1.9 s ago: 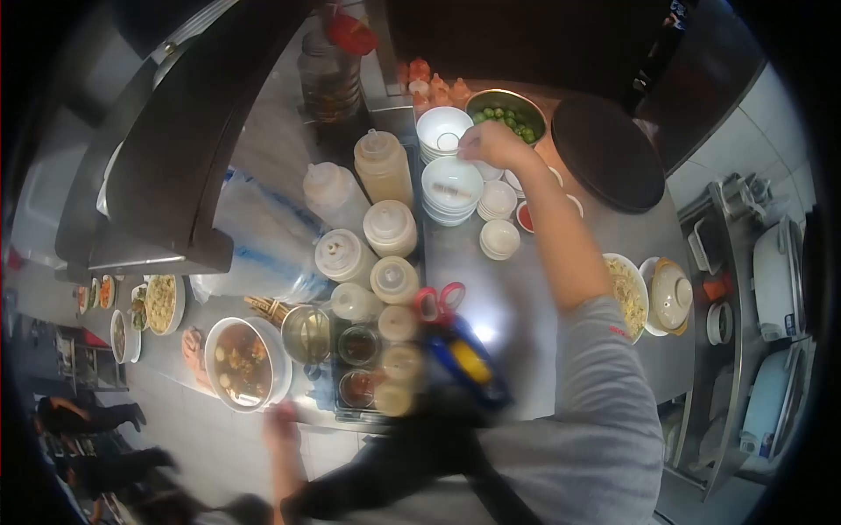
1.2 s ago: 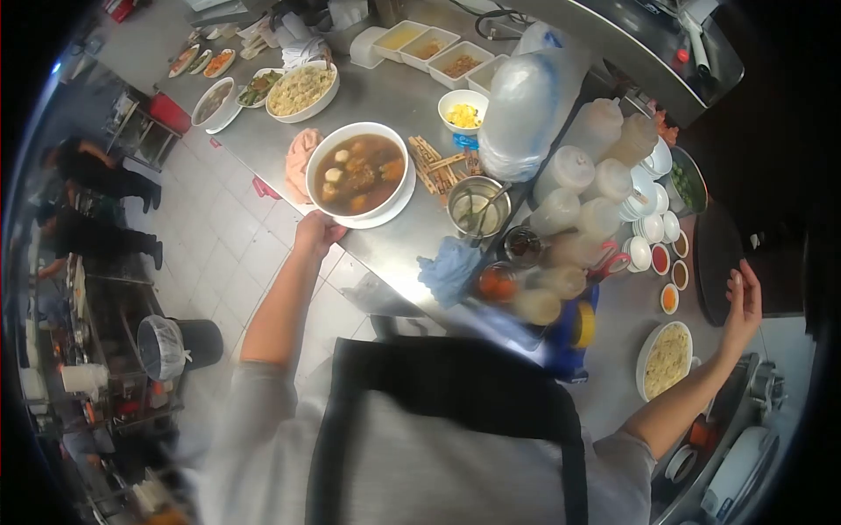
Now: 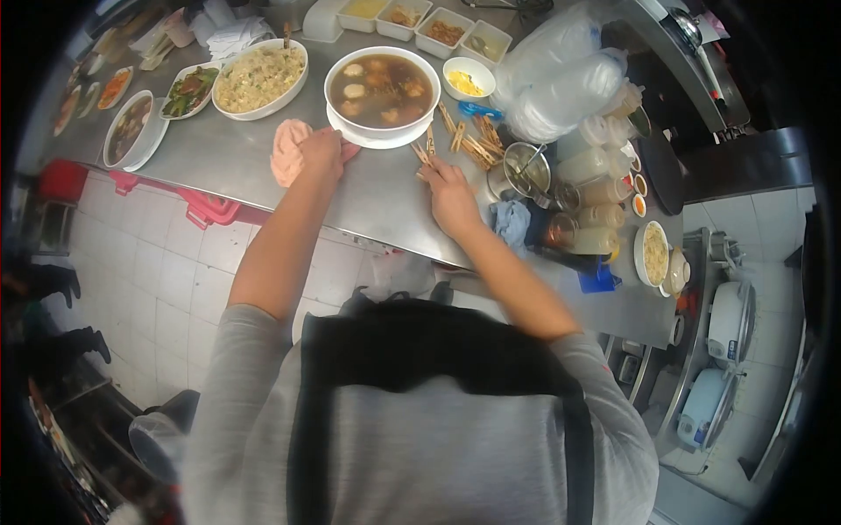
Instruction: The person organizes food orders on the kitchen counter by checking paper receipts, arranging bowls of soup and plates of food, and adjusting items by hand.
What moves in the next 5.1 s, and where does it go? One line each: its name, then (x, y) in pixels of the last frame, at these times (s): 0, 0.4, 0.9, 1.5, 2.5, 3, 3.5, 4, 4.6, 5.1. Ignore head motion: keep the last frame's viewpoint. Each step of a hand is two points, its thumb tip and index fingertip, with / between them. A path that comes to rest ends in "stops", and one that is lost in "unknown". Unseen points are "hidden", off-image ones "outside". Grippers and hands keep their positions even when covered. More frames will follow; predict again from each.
pile of wooden clothespins: (456, 142) (450, 154) stops
single wooden clothespin: hidden hidden hidden (207, 197) (212, 192) (204, 194) (272, 267) (712, 218) (666, 243) (754, 326)
left hand: (336, 132)/(343, 129) (319, 134)/(309, 124) (217, 265)/(204, 270) (231, 244)/(234, 238) (194, 200)/(203, 196) (197, 210)/(203, 207) (256, 271)/(254, 266) (542, 287)/(525, 235) (607, 325)/(605, 282) (440, 308)/(409, 256)
right hand: (434, 186)/(426, 167) (469, 170)/(471, 146) (352, 287)/(343, 285) (292, 231)/(262, 223) (293, 229)/(267, 223) (292, 228)/(266, 223) (303, 275)/(283, 261) (717, 228)/(724, 220) (684, 237)/(688, 235) unknown

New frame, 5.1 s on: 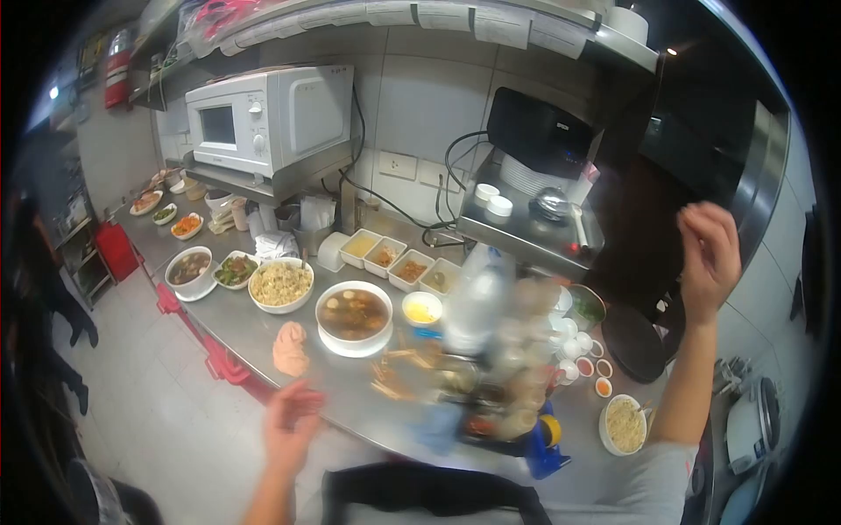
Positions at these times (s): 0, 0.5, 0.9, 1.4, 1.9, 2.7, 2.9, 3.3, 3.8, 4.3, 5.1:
white paper order receipt: (501, 26) (501, 26) (484, 33) (491, 24) (478, 25) (446, 20) (431, 18) (377, 17) (377, 17) (389, 20) (382, 20)
left hand: (318, 416)/(304, 381) (176, 358)/(173, 339) (165, 355)/(163, 339) (169, 368)/(161, 348) (159, 372)/(154, 352) (224, 333)/(213, 306) (240, 314)/(231, 290) (243, 307)/(234, 288) (265, 346)/(263, 332) stops
right hand: (688, 224)/(688, 215) (450, 32)/(443, 17) (459, 30)/(453, 11) (474, 19)/(464, 3) (457, 21)/(461, 15) (431, 307)/(397, 268) (425, 369)/(403, 302) (418, 404)/(416, 343) (453, 44)/(444, 35) (459, 29)/(452, 3) (454, 30)/(447, 4)

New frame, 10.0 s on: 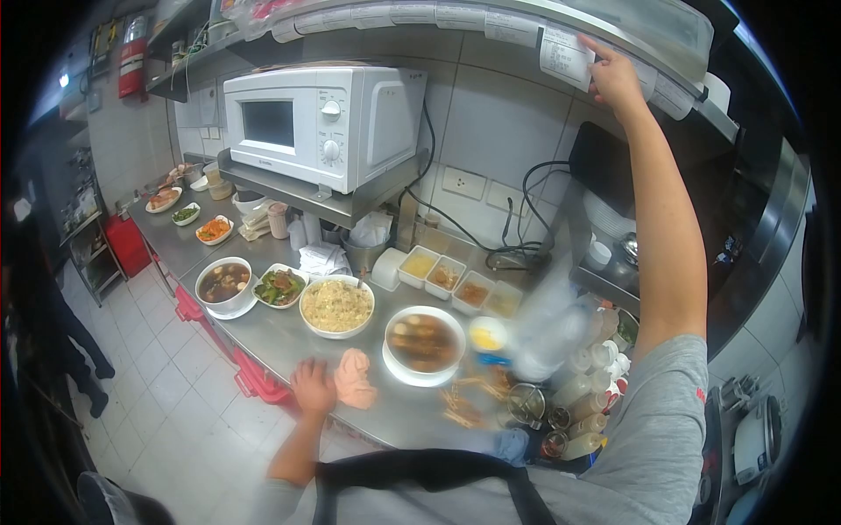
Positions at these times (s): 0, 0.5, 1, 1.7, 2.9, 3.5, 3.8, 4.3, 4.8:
white paper order receipt: (566, 58) (567, 57) (567, 53) (564, 55) (413, 410) stops
left hand: (327, 378)/(323, 362) (325, 379)/(320, 363) (325, 378)/(320, 363) (328, 378)/(323, 362) (385, 421)/(387, 405) (395, 428)/(399, 414) (395, 429)/(403, 415) (393, 429)/(396, 416) (388, 429)/(388, 413)
right hand: (597, 70)/(580, 37) (597, 60)/(583, 34) (595, 58)/(581, 37) (594, 64)/(580, 39) (417, 429)/(419, 403) stops

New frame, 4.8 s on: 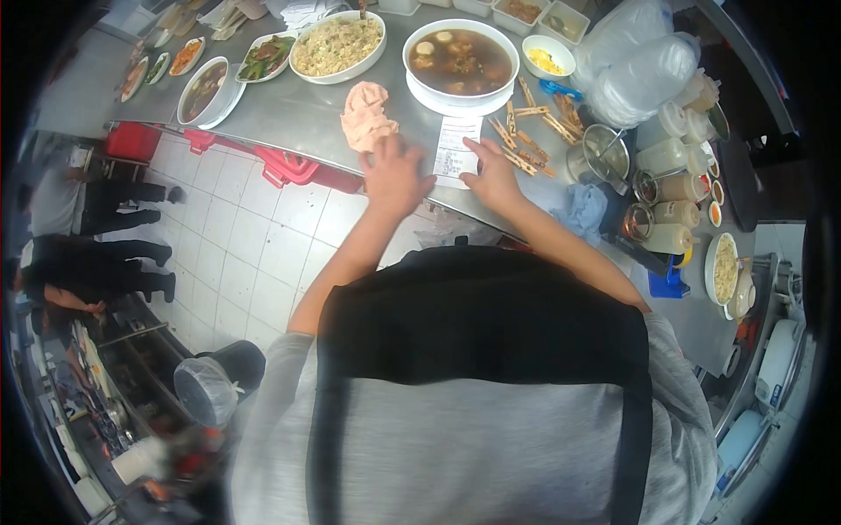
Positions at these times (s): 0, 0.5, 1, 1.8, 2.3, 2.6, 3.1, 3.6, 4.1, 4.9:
left hand: (424, 180)/(421, 157) (354, 235)/(338, 217) (333, 256)/(315, 243) (341, 241)/(328, 228) (344, 241)/(330, 228) unknown

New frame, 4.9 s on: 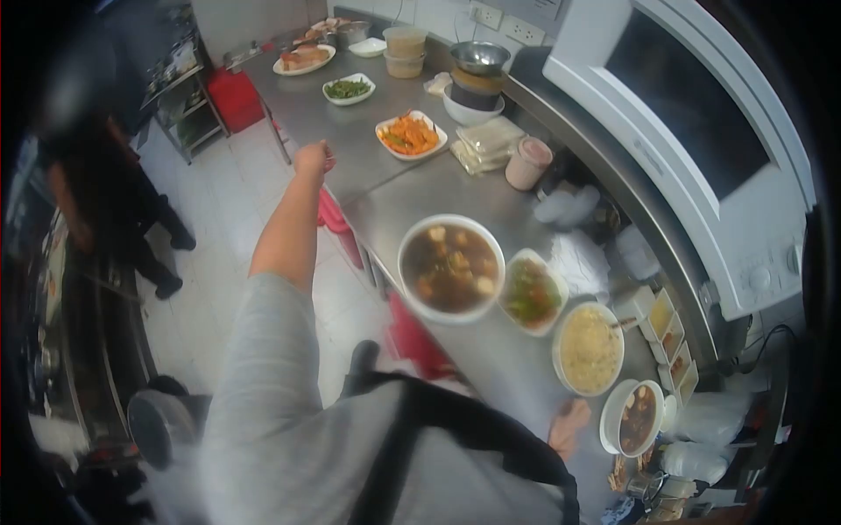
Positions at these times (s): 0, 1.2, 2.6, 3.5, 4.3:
white dish of green beans: (348, 89) (348, 89) outside outside outside
left hand: (326, 140)/(330, 148) (271, 82)/(280, 84) outside (707, 465)/(710, 458) (694, 518)/(697, 512)

